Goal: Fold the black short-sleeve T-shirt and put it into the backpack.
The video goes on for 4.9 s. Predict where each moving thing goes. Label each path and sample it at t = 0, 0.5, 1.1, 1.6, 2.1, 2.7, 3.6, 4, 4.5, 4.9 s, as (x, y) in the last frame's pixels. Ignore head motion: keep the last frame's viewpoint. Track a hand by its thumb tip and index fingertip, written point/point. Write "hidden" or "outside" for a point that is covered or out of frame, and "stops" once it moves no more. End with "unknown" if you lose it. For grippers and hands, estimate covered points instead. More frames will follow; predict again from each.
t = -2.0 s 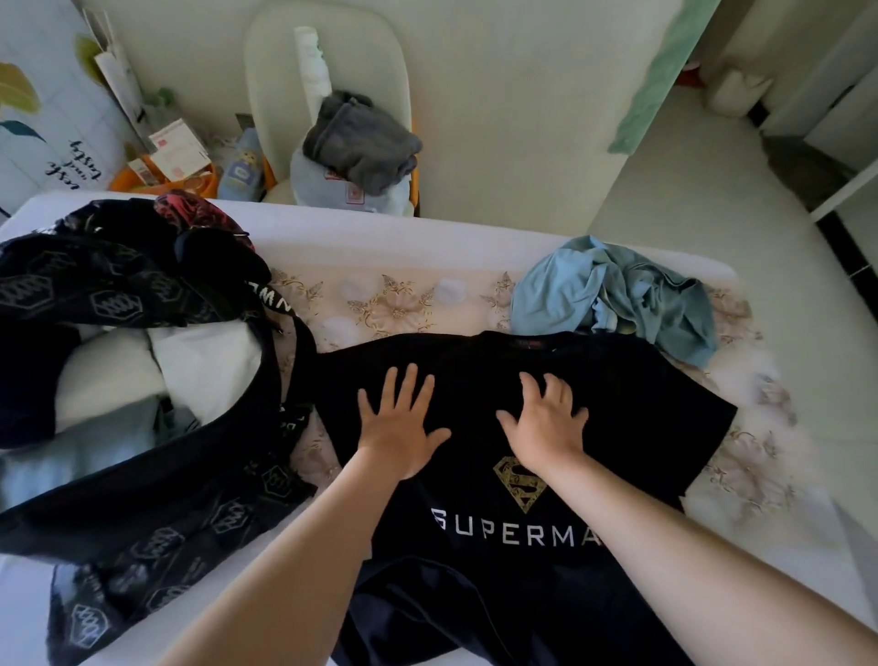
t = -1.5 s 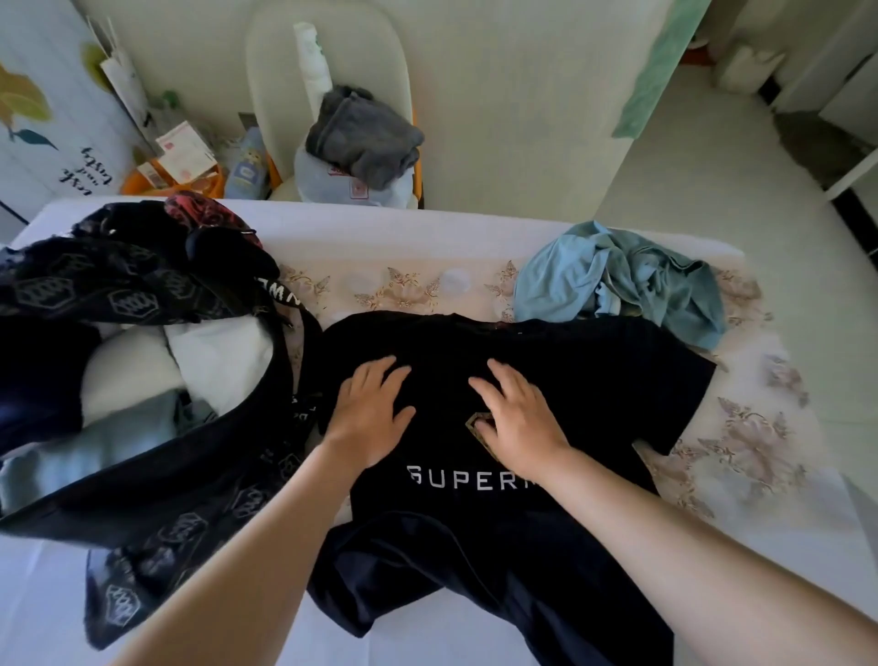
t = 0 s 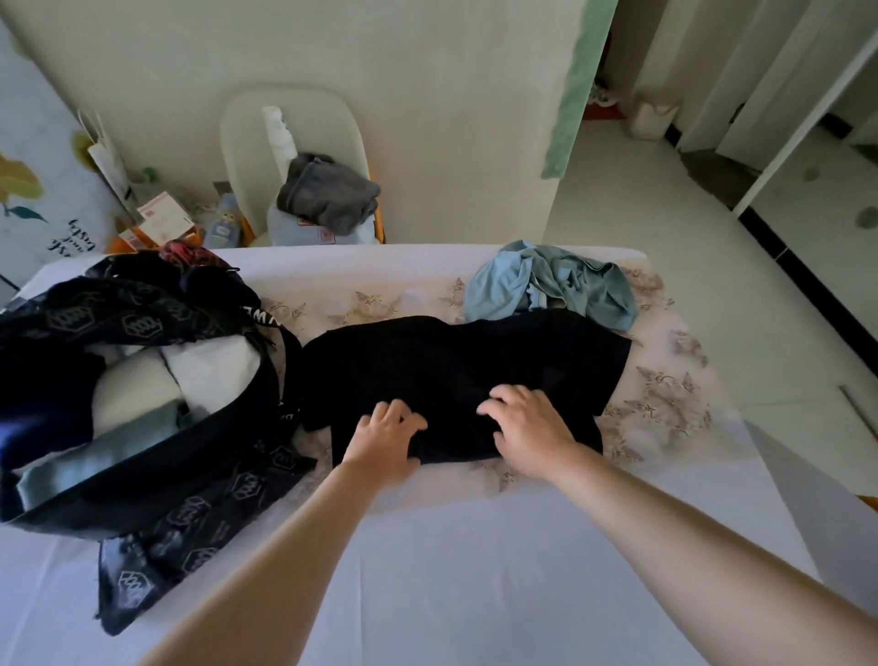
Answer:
black Superman T-shirt: (460, 387) (444, 389) (467, 437) (474, 436) (466, 430) (482, 425) (483, 432) (476, 436) (469, 442) (467, 446)
left hand: (415, 453)/(423, 414) (337, 459)/(358, 449) (442, 433)/(459, 428) (448, 365)/(449, 343) (393, 355)/(411, 331) (505, 423)/(498, 385) (385, 501)/(381, 472) (326, 499)/(331, 494) (376, 469)/(390, 436) (361, 372)/(364, 351)
right hand: (494, 428)/(477, 402) (493, 448)/(474, 441) (551, 462)/(524, 421) (558, 349)/(566, 360) (545, 355)/(551, 336) (604, 407)/(619, 387) (519, 500)/(503, 466) (481, 529)/(460, 483) (458, 464)/(453, 443) (452, 403)/(446, 369)

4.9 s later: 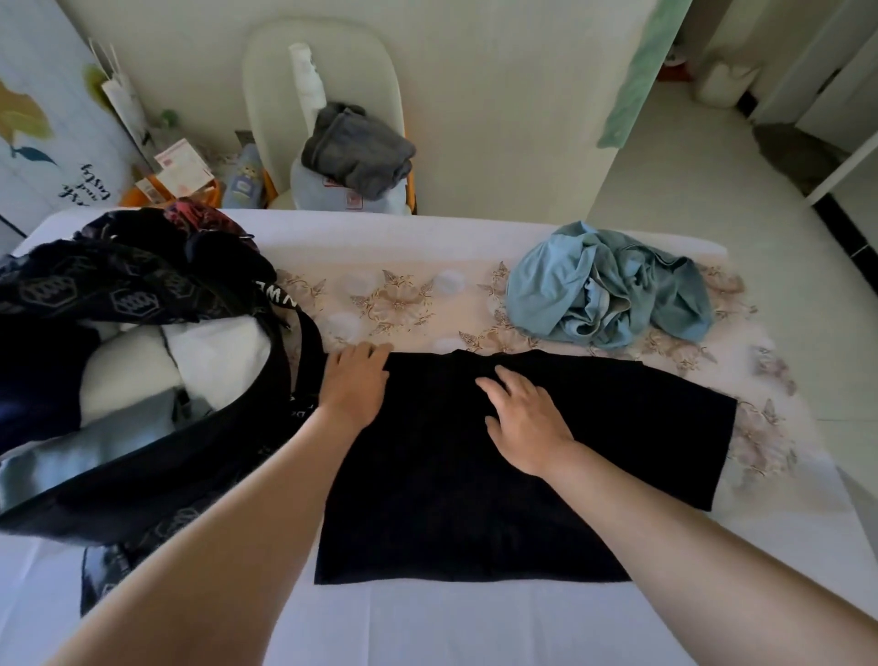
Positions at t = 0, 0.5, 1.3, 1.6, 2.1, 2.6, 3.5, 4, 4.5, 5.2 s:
black Superman T-shirt: (501, 467) (493, 458) (501, 428) (521, 433) (534, 455) (503, 452) (465, 459) (441, 457) (460, 463) (480, 473)
left hand: (384, 368)/(388, 343) (359, 363)/(377, 323) (681, 395)/(710, 376) (702, 398)/(718, 389) (616, 368)/(647, 392) (618, 404)/(649, 390) (482, 379)/(518, 381) (497, 421)/(498, 393) (540, 392)/(545, 352) (485, 481)/(468, 421)
right hand: (487, 415)/(482, 374) (502, 414)/(508, 372) (693, 463)/(706, 436) (690, 458)/(756, 417) (668, 445)/(694, 457) (664, 464)/(662, 459) (537, 494)/(531, 486) (515, 505)/(518, 432) (526, 495)/(531, 423) (526, 490)/(526, 428)

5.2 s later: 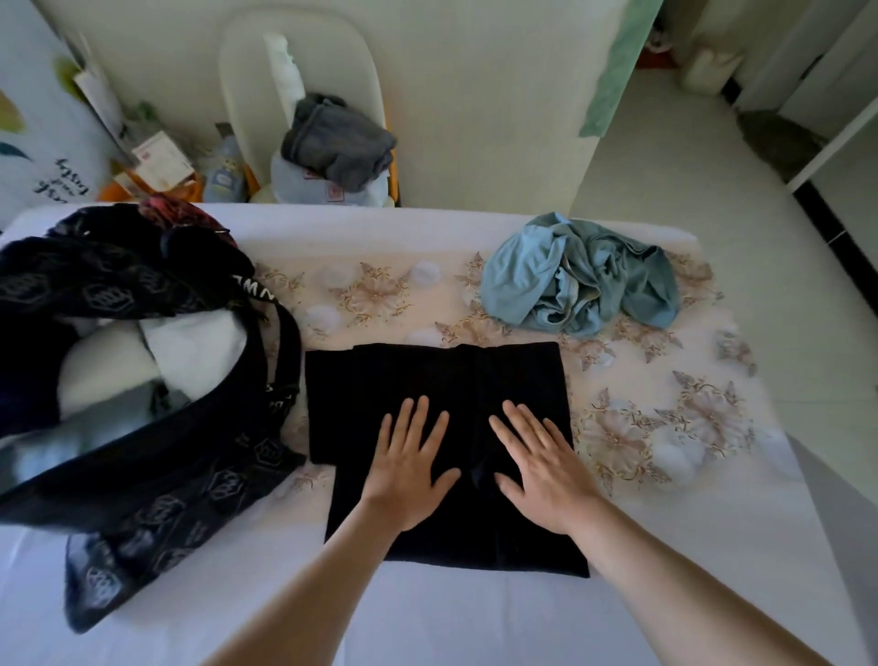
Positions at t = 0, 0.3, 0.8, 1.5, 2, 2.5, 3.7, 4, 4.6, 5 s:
black Superman T-shirt: (453, 456) (492, 478) (477, 487) (483, 479) (500, 484) (506, 490) (559, 482) (553, 480) (548, 472) (549, 474)
left hand: (457, 464)/(441, 407) (476, 462)/(469, 420) (366, 463)/(353, 420) (367, 436)/(356, 438) (379, 447)/(381, 446) (380, 486)/(377, 488) (548, 480)/(546, 431) (535, 417)/(532, 368) (535, 574)/(534, 501) (527, 587)/(517, 564)
right hand: (496, 471)/(497, 413) (537, 474)/(533, 445) (364, 409)/(349, 385) (403, 369)/(387, 373) (454, 393)/(439, 399) (422, 400)/(412, 401) (578, 479)/(577, 437) (570, 488)/(574, 441) (599, 547)/(573, 499) (573, 619)/(569, 536)

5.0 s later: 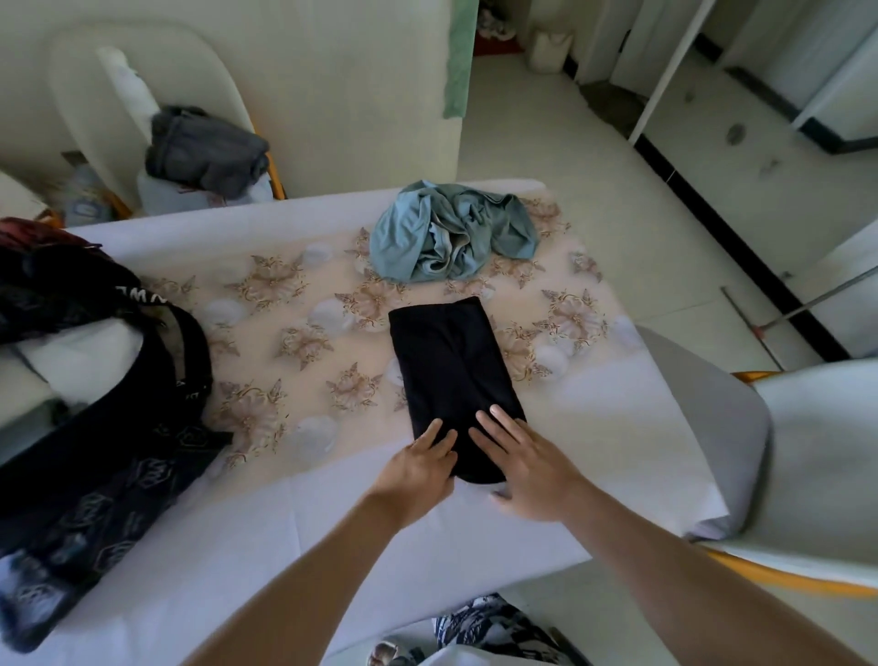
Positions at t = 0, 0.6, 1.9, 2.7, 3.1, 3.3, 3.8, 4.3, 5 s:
black Superman T-shirt: (453, 389) (456, 369) (451, 358) (444, 354) (431, 349) (403, 375) (402, 463) (410, 467) (310, 460)
left hand: (451, 480)/(443, 469) (418, 379)/(412, 357) (409, 350)/(403, 328) (432, 327)/(401, 318) (404, 358)/(417, 331) (375, 390)/(388, 366) (394, 467)/(383, 414) (424, 521)/(405, 447) (291, 485)/(285, 434)
right hand: (492, 494)/(480, 434) (493, 371)/(492, 353) (492, 355)/(487, 331) (467, 349)/(461, 325) (459, 366)/(439, 305) (429, 380)/(418, 364) (426, 480)/(423, 458) (445, 487)/(410, 423) (345, 447)/(309, 429)

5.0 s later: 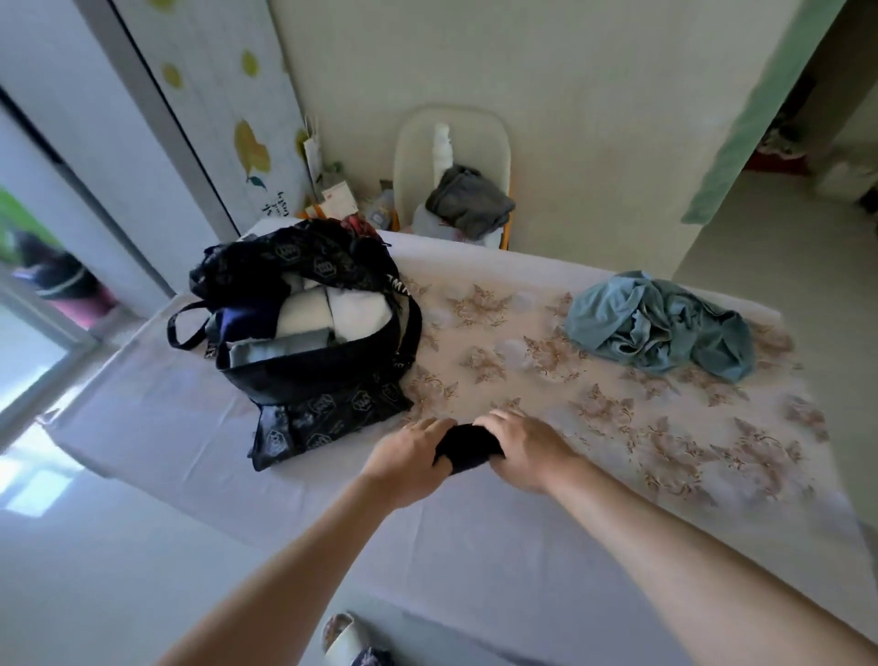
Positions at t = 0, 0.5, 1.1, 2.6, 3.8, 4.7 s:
black Superman T-shirt: (466, 446) (317, 334) (302, 325) (313, 308) (298, 312) (288, 305)
left hand: (449, 455)/(459, 418) (277, 327)/(278, 295) (263, 293)/(273, 283) (273, 241)/(283, 226) (260, 323)/(256, 293) (552, 318)/(562, 304)
right hand: (495, 452)/(474, 424) (308, 324)/(308, 307) (269, 321)/(284, 290) (302, 338)/(282, 283) (313, 332)/(287, 287) (608, 349)/(607, 328)

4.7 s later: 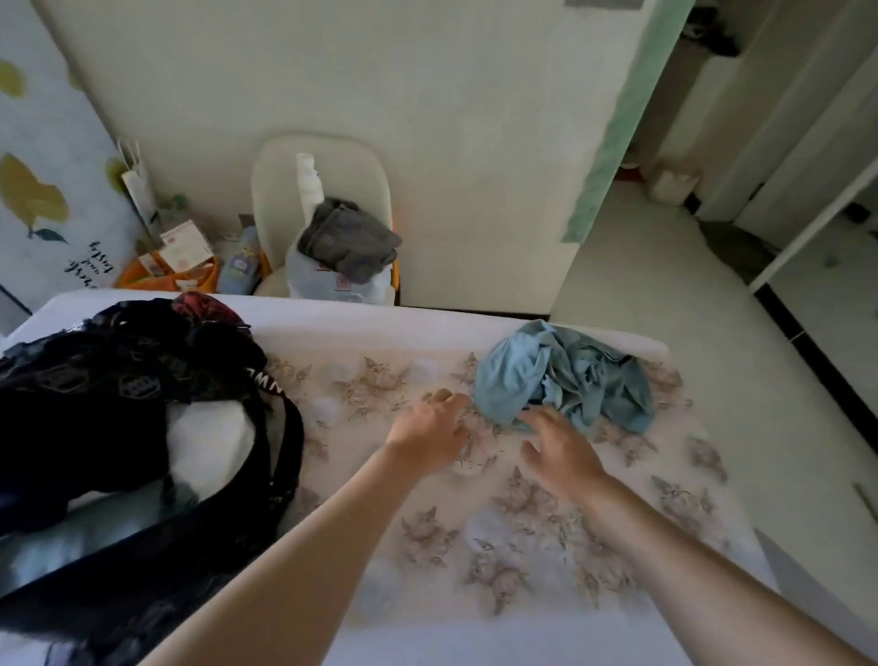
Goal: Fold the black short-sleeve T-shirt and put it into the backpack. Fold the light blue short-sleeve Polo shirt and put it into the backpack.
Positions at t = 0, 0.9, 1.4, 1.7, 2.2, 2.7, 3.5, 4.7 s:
light blue polo shirt: (562, 378) (543, 439) (517, 544) (497, 543) (488, 507) (502, 426) (492, 428) (497, 498)
left hand: (460, 421)/(469, 396) (489, 434)/(514, 415) (446, 565)/(467, 567) (413, 521)/(438, 523) (490, 559)/(479, 486) (467, 336)/(476, 338) (387, 409)/(386, 380) (461, 352)/(460, 355)
right hand: (526, 442)/(520, 413) (557, 469)/(554, 438) (558, 536)/(559, 553) (603, 476)/(596, 485) (558, 471)/(547, 476) (565, 322)/(569, 300) (589, 419)/(578, 405) (542, 403)/(510, 361)

